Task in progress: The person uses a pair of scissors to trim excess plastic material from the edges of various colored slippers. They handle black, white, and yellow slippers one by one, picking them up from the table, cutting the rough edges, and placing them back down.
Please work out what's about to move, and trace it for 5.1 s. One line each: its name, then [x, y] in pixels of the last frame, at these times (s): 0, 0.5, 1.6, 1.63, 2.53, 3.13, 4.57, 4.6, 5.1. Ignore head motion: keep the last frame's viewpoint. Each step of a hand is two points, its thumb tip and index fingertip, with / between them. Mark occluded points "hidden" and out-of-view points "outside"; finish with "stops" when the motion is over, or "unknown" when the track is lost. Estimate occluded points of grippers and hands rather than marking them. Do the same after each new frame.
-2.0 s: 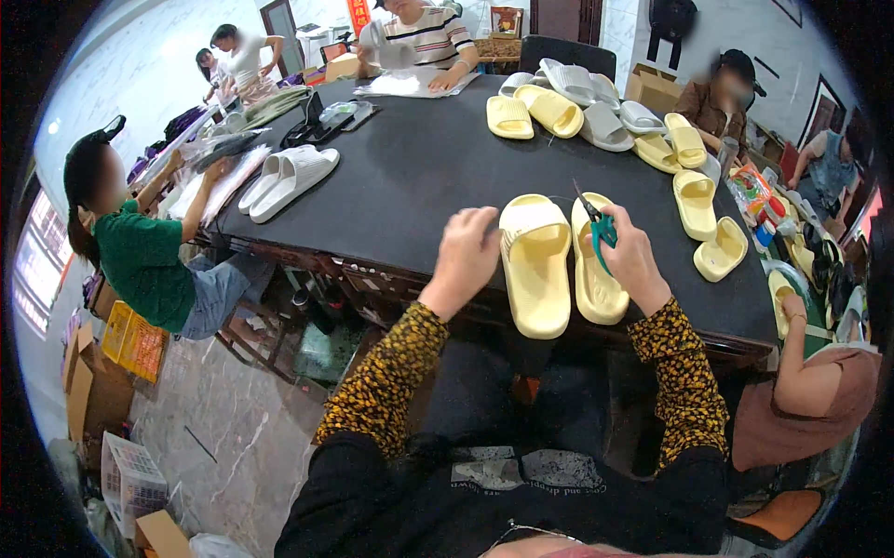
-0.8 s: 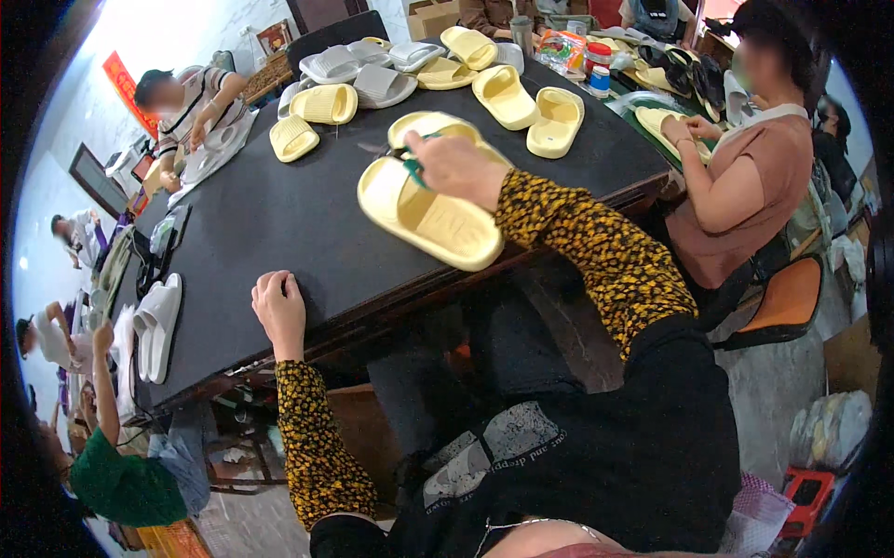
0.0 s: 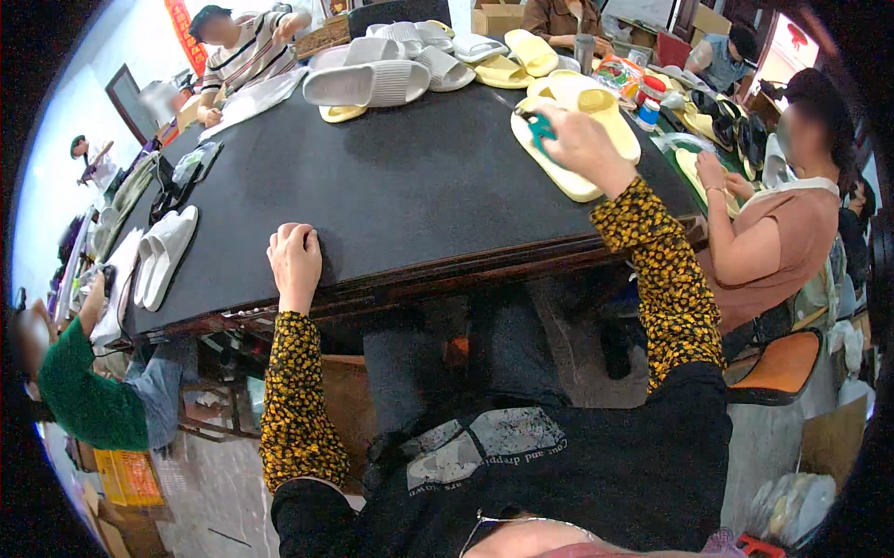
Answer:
teal-handled scissors: [538, 127] [483, 182] [484, 153] [480, 152] [499, 142] [491, 146] [516, 184] [520, 192] [539, 244]
pair of light grey ribbed slippers: [366, 84] [366, 84] [366, 84] [366, 84] [397, 134] [395, 137] [449, 208] [447, 216] [411, 263]
left hand: [311, 233]/[308, 230] [314, 233]/[311, 229] [409, 158]/[406, 141] [410, 154]/[406, 137] [376, 150]/[375, 143] [368, 142]/[361, 117] [384, 253]/[378, 238] [384, 250]/[378, 235] [403, 253]/[401, 240]
right hand: [542, 135]/[538, 114] [486, 193]/[484, 174] [470, 161]/[469, 153] [469, 161]/[468, 153] [484, 144]/[483, 140] [476, 150]/[475, 143] [495, 199]/[506, 164] [499, 202]/[510, 168] [520, 250]/[530, 227]

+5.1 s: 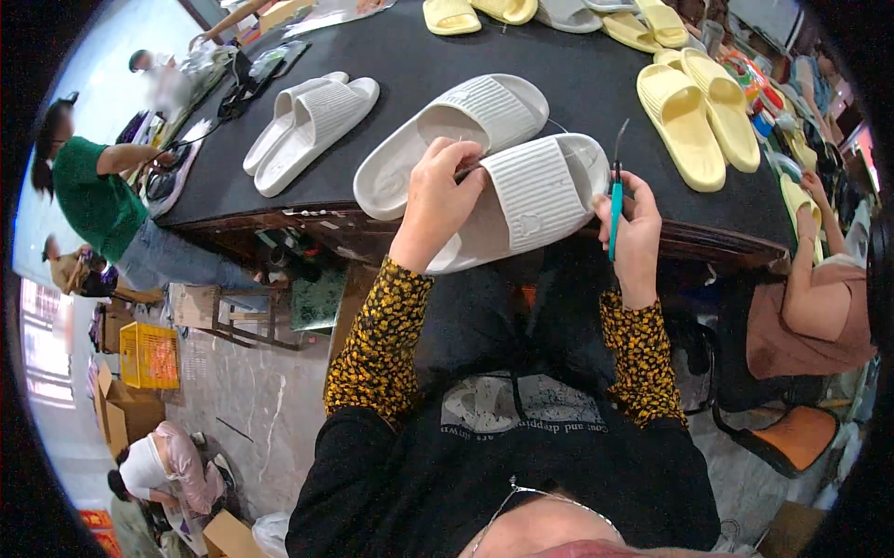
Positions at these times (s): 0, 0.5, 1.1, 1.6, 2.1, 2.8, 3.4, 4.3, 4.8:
teal-handled scissors: [616, 195] [618, 194] [602, 202] [571, 271] [569, 272] [580, 262] [579, 253] [581, 249] [603, 241]
pair of light grey ribbed slippers: [486, 170] [490, 182] [487, 180] [458, 195] [461, 206] [475, 227] [487, 239] [490, 244] [479, 242]
left hand: [479, 167]/[479, 155] [442, 160]/[454, 137] [470, 174]/[471, 157] [428, 212]/[431, 189] [430, 227]/[434, 207] [444, 265]/[453, 248] [462, 284]/[473, 269] [464, 287]/[477, 272] [451, 275]/[463, 256]
right hand: [596, 196]/[612, 176] [594, 193]/[611, 174] [582, 207]/[600, 186] [557, 289]/[576, 248] [554, 284]/[573, 251] [571, 278]/[589, 240] [575, 269]/[589, 234] [574, 262]/[592, 229] [589, 249]/[611, 220]

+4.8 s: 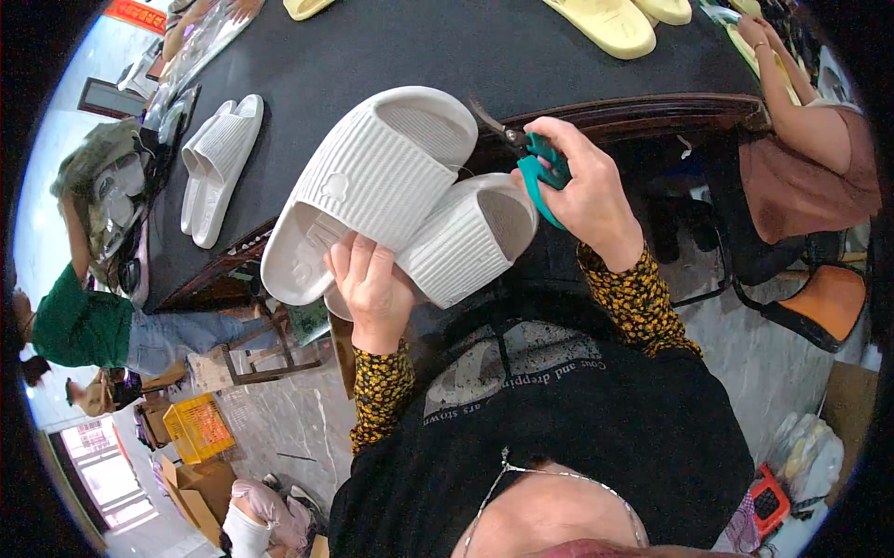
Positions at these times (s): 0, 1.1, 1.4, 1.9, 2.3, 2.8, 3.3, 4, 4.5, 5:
teal-handled scissors: [534, 156] [546, 149] [565, 146] [571, 149] [540, 135] [442, 48] [413, 40] [408, 36] [417, 29] [412, 28]
pair of light grey ribbed slippers: [401, 209] [394, 210] [381, 179] [417, 85] [413, 89] [422, 88] [430, 78] [426, 75] stops
left hand: [387, 254]/[389, 231] [387, 253]/[382, 231] [352, 184]/[348, 182] [405, 48]/[403, 39] [327, 105]/[325, 99] [338, 113]/[344, 106] stops
right hand: [522, 171]/[534, 130] [533, 160]/[551, 126] [544, 156]/[563, 120] [550, 157]/[567, 123] [521, 152]/[535, 111] [442, 60]/[443, 29] [409, 56]/[421, 26] [420, 42]/[420, 24] [425, 30]/[423, 14] [426, 31]/[426, 15]

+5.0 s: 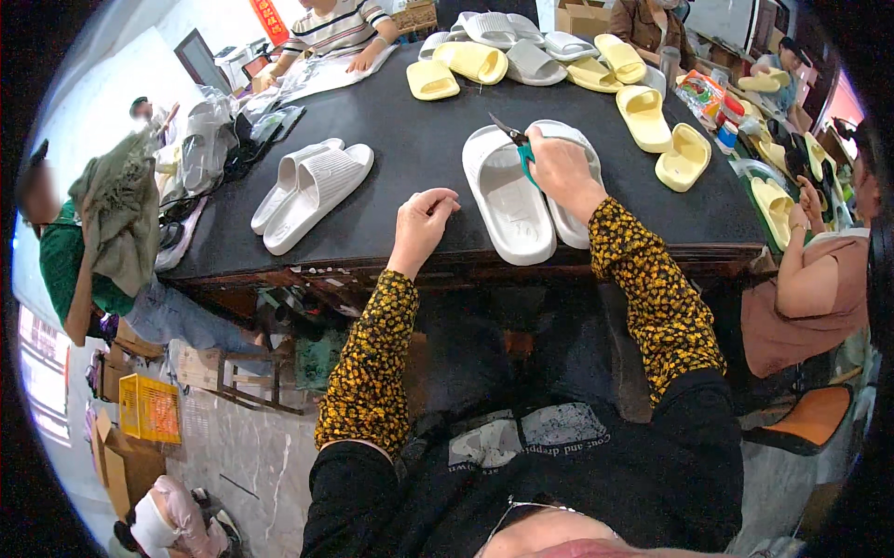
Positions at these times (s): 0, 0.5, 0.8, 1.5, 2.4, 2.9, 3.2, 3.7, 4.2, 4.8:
teal-handled scissors: [524, 149] [528, 157] [584, 147] [660, 131] [518, 279] [538, 342] [531, 346] [529, 341] [536, 325] [538, 321]
pair of light grey ribbed slippers: [535, 190] [543, 192] [592, 183] [654, 157] [647, 209] stops
pair of off-white ribbed slippers: [313, 191] [313, 191] [313, 191] [313, 191] [341, 199] [434, 284] [448, 286] [447, 285] [453, 293] [464, 301]
left hand: [449, 200]/[452, 198] [433, 205]/[438, 201] [429, 209]/[433, 208] [438, 212]/[442, 208] [328, 181]/[326, 180] [413, 292]/[408, 277] [425, 303]/[425, 286] [425, 305]/[427, 287] [426, 319]/[435, 300] [449, 333]/[459, 320]
right hand: [533, 156]/[537, 143] [542, 158]/[543, 148] [593, 146]/[593, 137] [666, 135]/[664, 116] [512, 303]/[500, 278] [520, 361]/[531, 322] [519, 361]/[530, 328] [519, 353]/[528, 327] [527, 340]/[537, 312] [532, 332]/[539, 308]

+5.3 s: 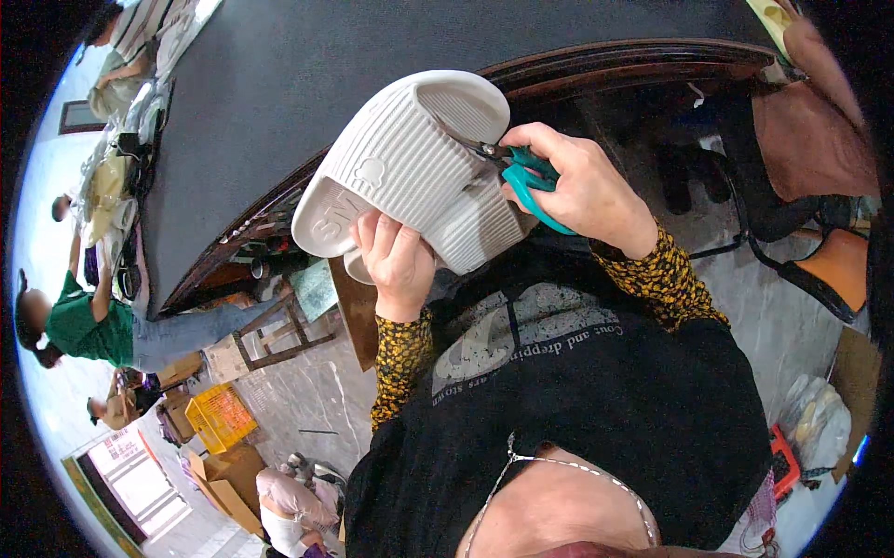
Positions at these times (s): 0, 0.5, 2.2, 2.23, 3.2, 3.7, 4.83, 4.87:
teal-handled scissors: [517, 166] [519, 162] [558, 147] [558, 146] [560, 151] [566, 159] [338, 60] [337, 61]
pair of off-white ribbed slippers: [419, 177] [421, 179] [403, 179] [399, 175] [391, 108] [416, 114] [387, 106] [385, 107]
left hand: [411, 225]/[418, 201] [412, 227]/[419, 204] [382, 210]/[369, 187] [380, 208]/[365, 184] [337, 111]/[312, 88] [281, 128]/[279, 117] [288, 118]/[289, 112] [287, 118]/[289, 112]
right hand: [512, 183]/[509, 144] [511, 182]/[512, 144] [537, 164]/[547, 118] [539, 163]/[549, 117] [537, 168]/[545, 119] [546, 179]/[552, 128] [355, 73]/[347, 39] [355, 71]/[347, 39]

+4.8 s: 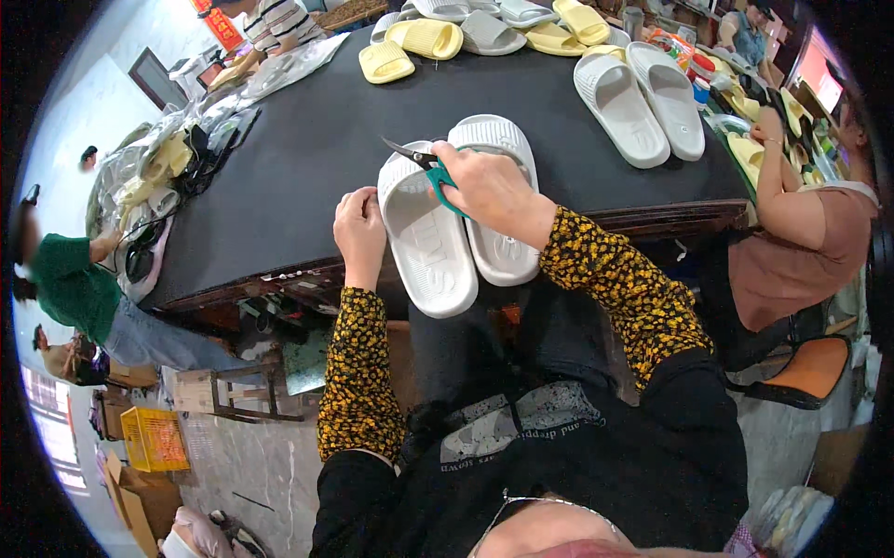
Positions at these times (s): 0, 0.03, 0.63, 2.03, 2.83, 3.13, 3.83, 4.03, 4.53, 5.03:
teal-handled scissors: [436, 170] [435, 170] [437, 172] [520, 139] [554, 126] [562, 124] [479, 171] [480, 162] [485, 157] [481, 165]
pair of off-white ribbed slippers: [460, 216] [459, 216] [460, 215] [526, 189] [557, 169] [564, 167] [562, 121] stops
left hand: [371, 197]/[373, 193] [371, 197]/[373, 193] [370, 197]/[371, 192] [361, 219]/[361, 217] [358, 244]/[358, 241] [358, 245]/[358, 242] [285, 546]/[307, 524] outside outside outside
right hand: [444, 185]/[446, 158] [444, 183]/[447, 158] [446, 179]/[445, 153] [528, 141]/[526, 128] [565, 124]/[560, 110] [571, 122]/[566, 107] [487, 184]/[479, 156] [487, 178]/[485, 148] [491, 171]/[489, 142] [489, 180]/[486, 150]

